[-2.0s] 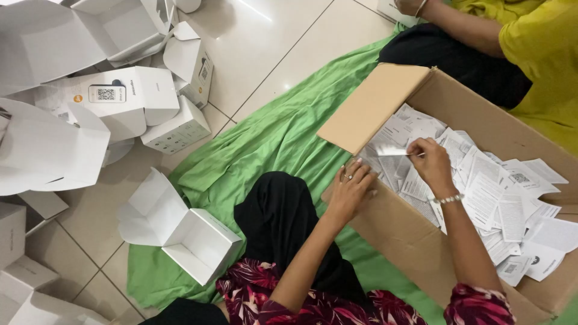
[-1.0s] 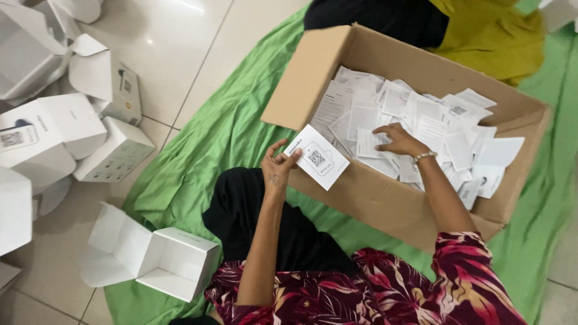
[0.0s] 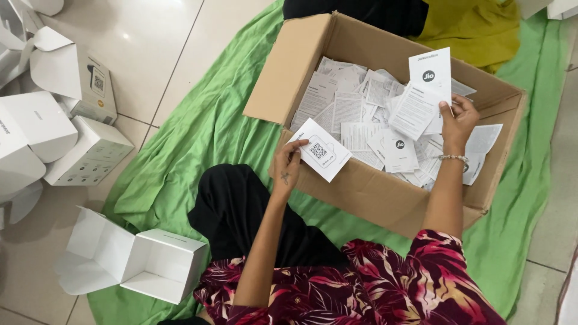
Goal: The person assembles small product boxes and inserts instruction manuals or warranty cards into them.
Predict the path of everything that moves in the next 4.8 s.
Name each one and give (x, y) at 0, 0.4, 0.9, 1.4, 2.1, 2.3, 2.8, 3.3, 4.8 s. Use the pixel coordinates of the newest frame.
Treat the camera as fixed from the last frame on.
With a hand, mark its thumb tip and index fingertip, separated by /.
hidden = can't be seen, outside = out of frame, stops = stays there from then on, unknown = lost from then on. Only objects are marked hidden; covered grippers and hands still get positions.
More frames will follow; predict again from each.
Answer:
white card with QR code: (319, 151) (320, 148) (316, 148) (345, 155) (336, 177) (336, 175) (333, 173) (336, 171) hidden
white Jio logo leaflet: (430, 83) (384, 107) (359, 108) (319, 129) (320, 144) (316, 141) (304, 140) (306, 138) outside
left hand: (298, 150)/(306, 142) (299, 148)/(307, 140) (295, 147)/(304, 140) (325, 134)/(327, 136) (318, 146)/(309, 153) (318, 145)/(311, 151) (316, 143)/(307, 150) (319, 142)/(311, 148) (199, 321)/outside
right hand: (439, 104)/(447, 95) (403, 112)/(407, 98) (361, 99)/(373, 88) (349, 96)/(350, 84) (403, 114)/(408, 113) (392, 91)/(393, 89) (328, 98)/(324, 94) (315, 93)/(328, 85) (223, 246)/(226, 238)

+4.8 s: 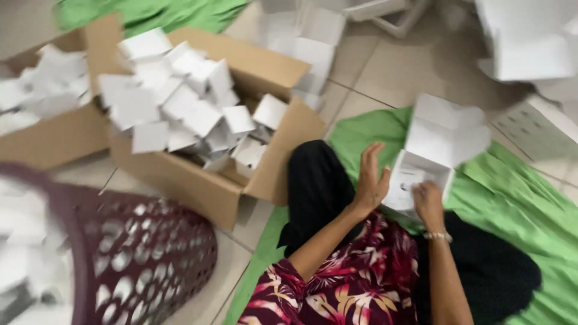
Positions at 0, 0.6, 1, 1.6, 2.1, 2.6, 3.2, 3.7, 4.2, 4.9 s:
white Jio logo leaflet: (406, 185) (375, 210) (375, 210) hidden hidden hidden hidden hidden hidden hidden
white slotted cardboard insert: hidden outside (154, 204) (412, 163) (405, 174) (400, 179) (399, 171) (399, 171) (399, 171) hidden
white folded insert with round holes: hidden hidden hidden hidden hidden hidden hidden (176, 91) (183, 98) (420, 171)
left hand: (386, 167)/(381, 144) outside outside (394, 146)/(396, 148) (387, 183)/(382, 177) (389, 189)/(386, 184) (282, 142)/(285, 134) (190, 112)/(166, 80) (165, 89)/(165, 87) (393, 155)/(383, 147)

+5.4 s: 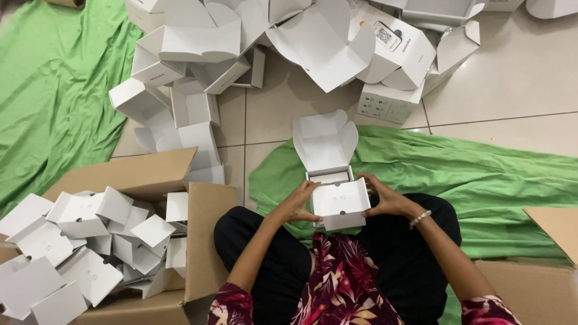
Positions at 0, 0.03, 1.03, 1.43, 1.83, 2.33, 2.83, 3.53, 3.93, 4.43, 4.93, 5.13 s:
white product box with hinged lid: (329, 170) (329, 170) (337, 166) (335, 165) (337, 166) (337, 163) (338, 160) (337, 153) (337, 151) (340, 150) (336, 153) (337, 165)
white folded insert with round holes: (340, 202) (341, 203) (341, 191) (337, 190) (339, 190) (339, 184) (340, 178) (338, 169) (336, 165) (339, 168) (339, 168) (336, 172)
left hand: (320, 222)/(318, 179) (318, 223)/(318, 180) (317, 199)/(323, 163) (323, 205)/(311, 157) (319, 202)/(318, 156) (331, 199)/(318, 157) (329, 194)/(317, 164) (317, 182)/(310, 160) (314, 180)/(315, 157) (327, 144)/(300, 129) (314, 151)/(309, 156) (317, 170)/(314, 171)
right hand: (365, 216)/(356, 174) (365, 216)/(355, 173) (361, 200)/(356, 155) (358, 202)/(355, 156) (358, 201)/(356, 158) (360, 191)/(356, 158) (356, 189)/(357, 162) (353, 183)/(360, 154) (357, 175)/(358, 153) (363, 135)/(384, 122) (358, 144)/(366, 142) (355, 166)/(365, 164)

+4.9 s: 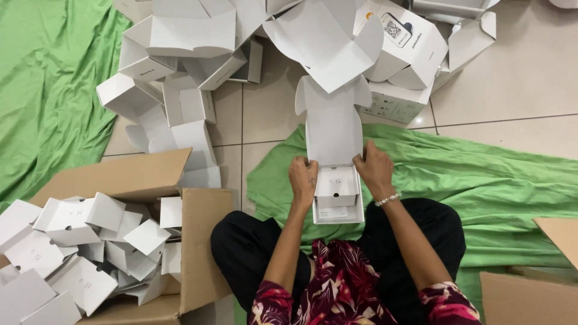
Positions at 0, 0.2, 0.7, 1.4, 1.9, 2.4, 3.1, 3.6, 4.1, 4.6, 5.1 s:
white product box with hinged lid: (335, 162) (337, 175) (335, 192) (337, 191) (340, 201) (439, 164) outside outside stops
white product box with hinged lid: (322, 43) (322, 43) (322, 43) (322, 43) (322, 43) (322, 43) (322, 43) (322, 43) (322, 43) (326, 54) (342, 98)
left hand: (313, 161)/(308, 166) (315, 181)/(312, 181) (314, 195)/(309, 186) (316, 172)/(301, 168) (326, 196)/(320, 193) (383, 180)/(381, 168) (433, 167)/(436, 143) (430, 173)/(433, 150) (363, 207)/(361, 193) (317, 230)/(314, 206) (304, 185)/(305, 181)
right hand: (358, 155)/(367, 153) (355, 177)/(366, 176) (353, 188)/(358, 186) (364, 171)/(368, 166) (350, 210)/(362, 186) (463, 178)/(465, 174) outside (505, 86)/(501, 92) (378, 151)/(375, 149) (329, 83)/(327, 85) (376, 104)/(370, 107)

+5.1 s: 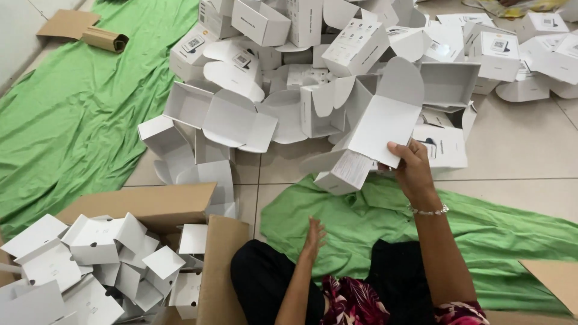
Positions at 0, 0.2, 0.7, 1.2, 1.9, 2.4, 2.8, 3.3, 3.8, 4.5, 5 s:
white product box with hinged lid: (368, 131) (364, 181) (349, 221) (363, 214) (336, 194) (353, 209) (363, 200) stops
left hand: (318, 218)/(318, 216) (291, 212)/(299, 211) (311, 221)/(314, 218) (338, 236)/(327, 228) (322, 233)/(317, 237) (373, 250)/(381, 227) (491, 301)/(530, 299) outside outside outside outside
right hand: (392, 143)/(387, 146) (427, 169)/(421, 177) (383, 161)/(382, 166) (422, 189)/(418, 185) (358, 224)/(363, 210) (491, 293)/(503, 278) outside outside outside outside outside

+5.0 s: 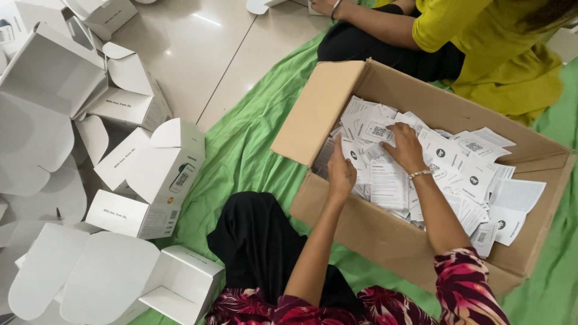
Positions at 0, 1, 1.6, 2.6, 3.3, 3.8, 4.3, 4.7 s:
white Jio logo leaflet: (354, 158) (373, 145) (225, 244) hidden hidden hidden hidden hidden
white card with QR code: (379, 132) (353, 148) (205, 260) (206, 267) (215, 276) stops
small white packet: hidden hidden (277, 189) hidden hidden hidden (229, 288) (120, 295)
left hand: (346, 161)/(333, 135) (353, 142)/(350, 145) (203, 251)/(211, 249) (223, 263)/(208, 264) unknown
right hand: (382, 144)/(388, 128) (378, 149)/(377, 139) (276, 189)/(267, 187) (201, 271)/(200, 263) (226, 267)/(226, 265) (222, 275)/(220, 272) (227, 290)/(221, 290) outside/(119, 300)

